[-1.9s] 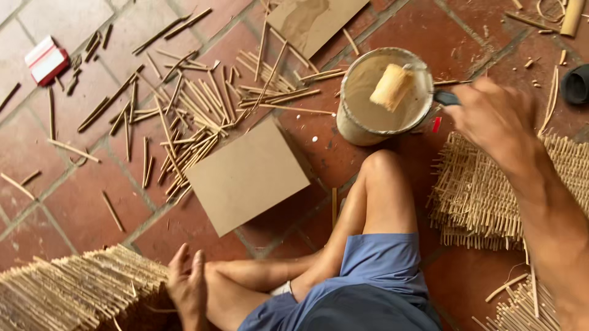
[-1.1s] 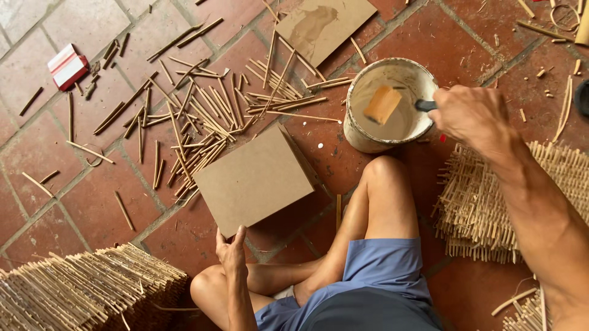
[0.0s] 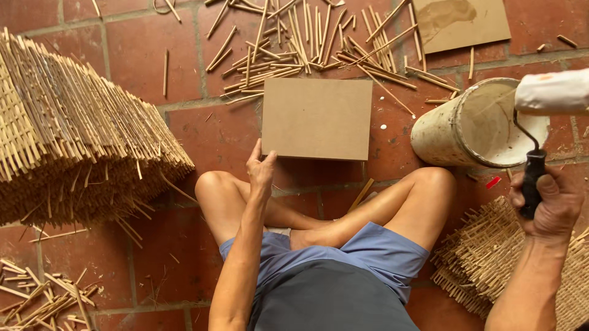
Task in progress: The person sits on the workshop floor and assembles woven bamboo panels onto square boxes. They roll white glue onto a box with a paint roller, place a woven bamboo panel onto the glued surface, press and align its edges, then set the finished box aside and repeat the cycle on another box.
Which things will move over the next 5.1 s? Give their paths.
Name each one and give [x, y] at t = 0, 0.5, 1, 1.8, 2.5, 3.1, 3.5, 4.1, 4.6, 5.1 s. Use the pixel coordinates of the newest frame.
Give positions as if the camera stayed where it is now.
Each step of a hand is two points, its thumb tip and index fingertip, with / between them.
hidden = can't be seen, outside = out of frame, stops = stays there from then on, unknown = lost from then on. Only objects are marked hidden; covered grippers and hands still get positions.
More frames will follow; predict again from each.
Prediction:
paint roller with black handle: [548, 96] [259, 104] [264, 111] [222, 85] [198, 84] [272, 118] [233, 143] [192, 165] [288, 177] [186, 172]
left hand: [274, 152]/[261, 138] [239, 151]/[230, 139] [219, 153]/[214, 143] [211, 149]/[206, 139] [207, 151]/[201, 140] [208, 168]/[204, 156] [208, 172]/[203, 160] [181, 180]/[189, 169] [193, 175]/[193, 167] [148, 185]/[166, 174]
right hand: [541, 182]/[532, 175] [313, 121]/[312, 104] [308, 114]/[306, 101] [270, 80]/[271, 69] [245, 78]/[238, 65] [318, 128]/[316, 113] [283, 131]/[280, 132] [239, 168]/[243, 159] [334, 198]/[337, 181] [210, 220]/[226, 210]

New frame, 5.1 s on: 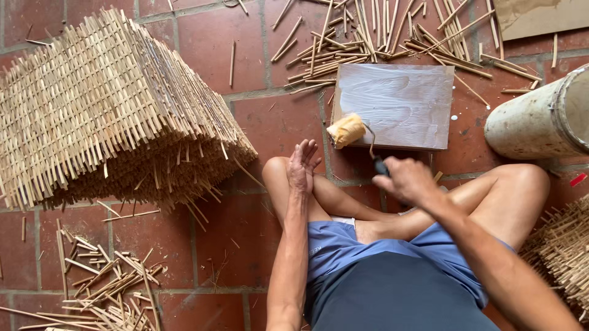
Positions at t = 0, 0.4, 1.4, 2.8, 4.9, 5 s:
paint roller with black handle: [348, 131] [337, 64] [432, 144] [539, 40] [567, 141] [567, 141]
woven bamboo panel: [571, 253] [571, 253] [571, 253] [571, 253] hidden outside
left hand: [297, 146]/[307, 138] [279, 145]/[296, 138] [316, 140]/[329, 135] [317, 144]/[330, 138] [465, 195]/[464, 170] [469, 186]/[468, 153]
right hand: [374, 179]/[388, 171] [323, 114]/[326, 123] [466, 196]/[478, 190] outside unknown

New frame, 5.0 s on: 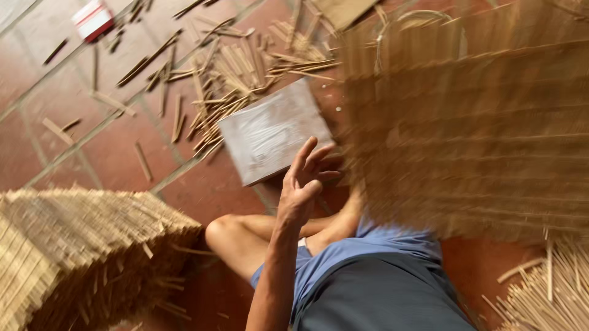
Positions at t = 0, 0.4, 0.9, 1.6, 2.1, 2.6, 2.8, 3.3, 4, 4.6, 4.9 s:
woven bamboo panel: [469, 129] [259, 145] [259, 106] [264, 102] [267, 102] [266, 102] [266, 101] [268, 100] [266, 101] [266, 103] [270, 123]
left hand: [311, 180]/[305, 151] [215, 191]/[213, 181] [223, 142]/[218, 135] [225, 139]/[221, 137] [227, 140]/[221, 138] [227, 141]/[223, 140] [227, 141]/[224, 140] [226, 141]/[223, 140] [227, 139]/[224, 138] [230, 134]/[224, 132] [231, 154]/[226, 150]
right hand: [518, 133]/[527, 128] [310, 138]/[309, 132] [301, 91]/[304, 82] [311, 86]/[314, 85] [309, 90]/[313, 92] [307, 88]/[310, 89] [307, 88]/[312, 90] [318, 84]/[319, 86] [311, 90]/[313, 91] [311, 91]/[314, 90] [316, 112]/[319, 111]

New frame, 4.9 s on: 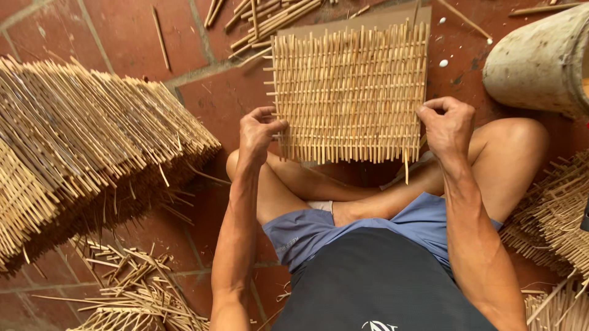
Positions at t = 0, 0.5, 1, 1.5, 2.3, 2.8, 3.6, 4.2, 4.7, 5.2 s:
woven bamboo panel: [350, 95] [350, 111] [369, 151] [397, 193] [349, 209] [104, 255] outside outside outside outside
left hand: [285, 120]/[279, 109] [285, 135]/[284, 129] [289, 185]/[288, 176] [286, 238]/[287, 231] [239, 281]/[239, 264] [28, 309]/[20, 299] outside outside outside outside
right hand: [421, 107]/[425, 106] [416, 128]/[422, 133] [437, 164]/[443, 176] [476, 204]/[469, 198] [463, 186]/[455, 185] [266, 147]/[266, 160] outside [7, 138]/[6, 135] outside outside

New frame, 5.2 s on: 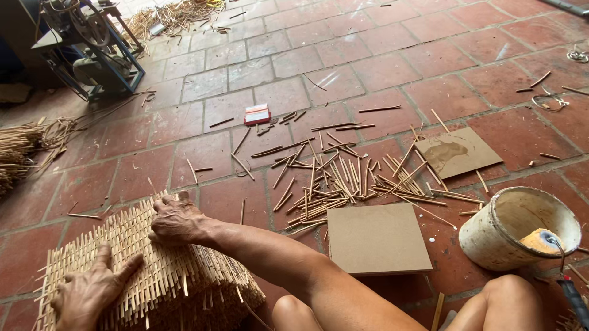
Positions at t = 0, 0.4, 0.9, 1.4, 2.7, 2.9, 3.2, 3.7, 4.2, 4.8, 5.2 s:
paint roller with black handle: [543, 242] [543, 242] [543, 242] [543, 242] [557, 250] [536, 242] [554, 237] [573, 231] outside [577, 234] [553, 237]
woven bamboo panel: [124, 267] [124, 263] [136, 255] [163, 265] stops
left hand: [132, 255]/[95, 245] [145, 249]/[109, 237] [155, 254]/[114, 244] [251, 277]/[216, 266] [364, 274]/[357, 269] [364, 274]/[356, 269] [361, 279]/[354, 273] [361, 285]/[353, 278] [364, 283]/[355, 275] [359, 282]/[352, 276] [357, 282]/[350, 276]
right hand: [149, 236]/[169, 229] [156, 225]/[164, 210] [252, 212]/[251, 206] outside [562, 235]/[564, 236] [555, 234]/[556, 236] outside outside outside outside [576, 246]/[578, 251]

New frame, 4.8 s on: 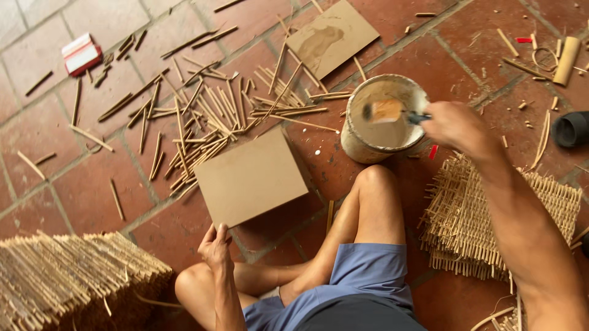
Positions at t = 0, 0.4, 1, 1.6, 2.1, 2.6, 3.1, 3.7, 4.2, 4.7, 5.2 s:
paint roller with black handle: [385, 111] [371, 120] [401, 101] [410, 98] [342, 87] [239, 169] [215, 174] [211, 159] [198, 159] [257, 149] [196, 193]
left hand: [223, 224]/[218, 219] [222, 224]/[217, 219] [226, 223]/[221, 217] [226, 222]/[221, 214] [222, 218]/[217, 211] [214, 214]/[210, 210] [207, 219]/[204, 213] [207, 219]/[204, 213] [205, 221]/[202, 214] [208, 226]/[206, 221] [207, 233]/[205, 226]
right hand: [425, 125]/[429, 127] [394, 119]/[395, 123] [455, 147]/[444, 147] [444, 155]/[441, 147] [390, 137]/[389, 124] [285, 158]/[276, 146] [255, 148]/[249, 138] [243, 126]/[243, 121] [228, 133]/[226, 128] [299, 164]/[301, 157] [243, 194]/[244, 186]

